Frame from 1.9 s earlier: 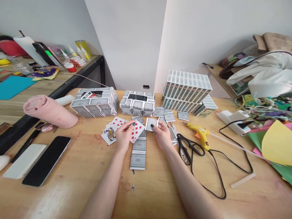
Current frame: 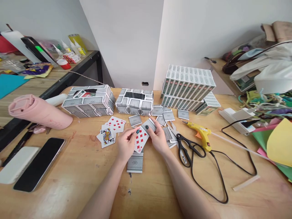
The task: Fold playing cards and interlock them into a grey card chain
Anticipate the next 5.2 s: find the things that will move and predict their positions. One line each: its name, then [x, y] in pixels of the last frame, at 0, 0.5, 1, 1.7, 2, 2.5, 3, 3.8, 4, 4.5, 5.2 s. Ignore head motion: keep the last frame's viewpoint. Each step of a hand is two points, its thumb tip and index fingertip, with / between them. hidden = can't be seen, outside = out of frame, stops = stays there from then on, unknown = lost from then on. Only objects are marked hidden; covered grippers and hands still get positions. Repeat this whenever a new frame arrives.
ten of diamonds card: [141, 139] [140, 140] [140, 141] [140, 143] [140, 142] [142, 140] [138, 145] [139, 146] [137, 142] [139, 140] [140, 138]
folded grey card link: [149, 127] [149, 127] [149, 128] [148, 130] [148, 129] [147, 124] [134, 128] [132, 134] [127, 132] [131, 132] [129, 130]
left hand: [137, 132]/[140, 128] [136, 133]/[140, 129] [137, 134]/[141, 131] [137, 135]/[141, 133] [137, 134]/[140, 132] [138, 132]/[137, 127] [131, 127]/[136, 123] [131, 124]/[130, 130] [124, 122]/[124, 127] [126, 122]/[128, 129] [134, 126]/[132, 119]
right hand: [148, 127]/[149, 117] [148, 128]/[148, 119] [147, 129]/[147, 120] [147, 130]/[145, 123] [147, 130]/[145, 122] [146, 130]/[153, 121] [137, 140]/[137, 144] [134, 142]/[136, 144] [135, 145]/[135, 147] [135, 142]/[137, 144] [138, 141]/[139, 140]

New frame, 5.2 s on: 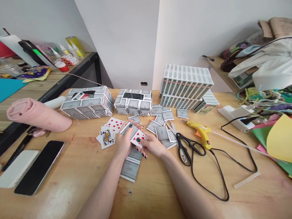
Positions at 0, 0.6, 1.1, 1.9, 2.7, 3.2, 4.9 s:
ten of diamonds card: [139, 139] [140, 128] [141, 125] [140, 124] [144, 129] [142, 132] hidden
folded grey card link: [129, 130] [129, 128] [130, 126] [128, 127] [132, 132] [133, 133] [137, 135]
folded grey card link: [153, 127] [153, 127] [155, 124] [154, 122] [156, 126] [152, 130] [151, 134]
black smartphone: [40, 167] [40, 167] [40, 167] [40, 167] [40, 167] [40, 167] [48, 157]
left hand: [133, 126]/[131, 119] [131, 126]/[127, 122] [133, 131]/[127, 118] [131, 127]/[125, 122] [138, 132]/[136, 124] [138, 131]/[136, 127] [61, 156]/[44, 151]
right hand: [137, 141]/[138, 141] [154, 132]/[154, 126] [154, 129]/[159, 115] [153, 125]/[155, 119] [151, 125]/[154, 117] [147, 130]/[146, 125] [147, 133]/[145, 127]

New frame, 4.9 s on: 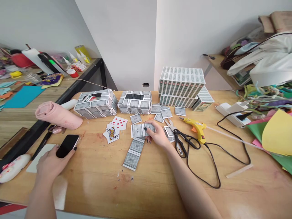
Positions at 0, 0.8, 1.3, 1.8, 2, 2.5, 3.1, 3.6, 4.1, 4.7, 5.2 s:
folded grey card link: [137, 131] [137, 129] [138, 129] [145, 124] [144, 124] [143, 122] [140, 126] [135, 122] [136, 121] [141, 125] [136, 127]
folded grey card link: [149, 129] [149, 128] [149, 129] [153, 126] [152, 126] [154, 123] [152, 125] [146, 120] [147, 119] [151, 124] [145, 122]
black smartphone: [65, 149] [83, 155] [79, 163] stops
black-suit playing card: hidden hidden hidden hidden hidden hidden hidden [169, 130] [169, 128] [169, 123] [167, 130]
left hand: [75, 149]/[61, 145] [92, 154]/[69, 148] [113, 143]/[104, 132] [149, 120]/[148, 120] [149, 120]/[148, 121] [149, 122]/[149, 119] [147, 123]/[148, 121] [142, 120]/[142, 118] [141, 120]/[142, 116] [144, 122]/[142, 119] [124, 123]/[120, 119]
right hand: [146, 129]/[145, 124] [146, 128]/[146, 123] [145, 128]/[145, 124] [153, 121]/[151, 121] [152, 121]/[151, 121] [153, 121]/[155, 116] [153, 122]/[151, 119] [168, 121]/[166, 118] [172, 131]/[165, 122] [172, 121]/[171, 119] [171, 122]/[169, 120]

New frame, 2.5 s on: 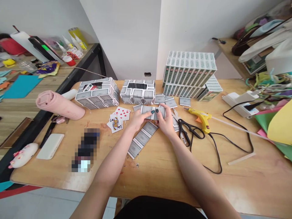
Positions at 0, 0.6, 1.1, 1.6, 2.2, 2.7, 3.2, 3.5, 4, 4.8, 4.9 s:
folded grey card link: [146, 112] [144, 116] [139, 112] [139, 112] [144, 115] [139, 117] [139, 117] [140, 117] [141, 116] [137, 121] [135, 122]
folded grey card link: [158, 113] [156, 115] [150, 110] [151, 109] [155, 115] [149, 112] [149, 112] [149, 112] [149, 113] [149, 114] [149, 117]
red diamonds playing card: [123, 113] [123, 113] [123, 113] [123, 113] [123, 113] [124, 113] [125, 109] [153, 115] [170, 108] [168, 104] [169, 105]
black-suit playing card: hidden hidden [173, 121] [173, 119] [173, 113] [171, 120] stops
left hand: [153, 112]/[153, 109] [152, 113]/[152, 111] [145, 111]/[145, 109] [145, 110]/[145, 107] [148, 113]/[146, 109] [126, 113]/[122, 109] [127, 115]/[123, 103] [151, 124]/[154, 104] [146, 120]/[144, 110] [145, 114]/[144, 113] [146, 115]/[144, 115]
right hand: [158, 111]/[159, 106] [158, 112]/[155, 109] [173, 111]/[170, 108] [176, 121]/[169, 112] [177, 111]/[176, 109] [176, 112]/[173, 110] [168, 111]/[166, 111] [158, 109]/[150, 115] [176, 101]/[163, 107] [169, 108]/[173, 108] [168, 108]/[170, 108]

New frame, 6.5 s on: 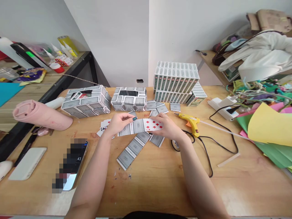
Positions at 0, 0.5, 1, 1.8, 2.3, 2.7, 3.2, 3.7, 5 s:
folded grey card link: [125, 129] [125, 131] [126, 132] [126, 133] [126, 134] [131, 117] [132, 120] [131, 120] [127, 120]
folded grey card link: [138, 126] [139, 128] [139, 129] [140, 129] [140, 130] [144, 120] [144, 123] [144, 123] [139, 120]
red diamonds playing card: [153, 125] [153, 126] [153, 127] [150, 129] [150, 129] [154, 121] [151, 126] hidden [149, 120]
left hand: [135, 120]/[136, 119] [136, 121]/[138, 121] [138, 124]/[139, 122] [140, 125]/[140, 123] [140, 125]/[136, 127] [132, 110]/[134, 114] [133, 114]/[133, 113] [135, 114]/[134, 115] [129, 118]/[131, 115]
right hand: [150, 133]/[147, 119] [151, 135]/[147, 119] [150, 135]/[146, 121] [144, 140]/[141, 120] [144, 141]/[141, 122] [146, 129]/[148, 115] [142, 129]/[142, 116] [142, 129]/[142, 117] [159, 140]/[157, 136]

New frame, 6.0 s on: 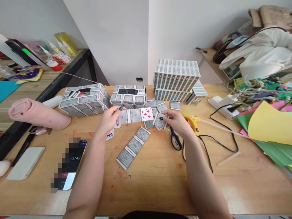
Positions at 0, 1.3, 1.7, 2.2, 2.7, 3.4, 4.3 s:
folded grey card link: [122, 117] [125, 118] [125, 119] [126, 122] [126, 123] [120, 119] [124, 120]
folded grey card link: [136, 116] [138, 117] [138, 119] [139, 123] [139, 125] [134, 119] [138, 120]
folded grey card link: [160, 121] [159, 121] [160, 124] [161, 126] [162, 129] [158, 120] [154, 121]
red diamonds playing card: [146, 114] [149, 117] [150, 120] [150, 123] [150, 127] [145, 119] hidden
left hand: [123, 109]/[126, 110] [126, 110]/[129, 111] [127, 110]/[130, 111] [134, 119]/[134, 115] [134, 121]/[135, 118] [128, 116]/[128, 112] [131, 117]/[132, 113]
right hand: [162, 119]/[159, 115] [161, 118]/[158, 114] [160, 118]/[153, 113] [161, 119]/[154, 118] [160, 122]/[156, 122] [153, 128]/[151, 111] [147, 130]/[146, 113]

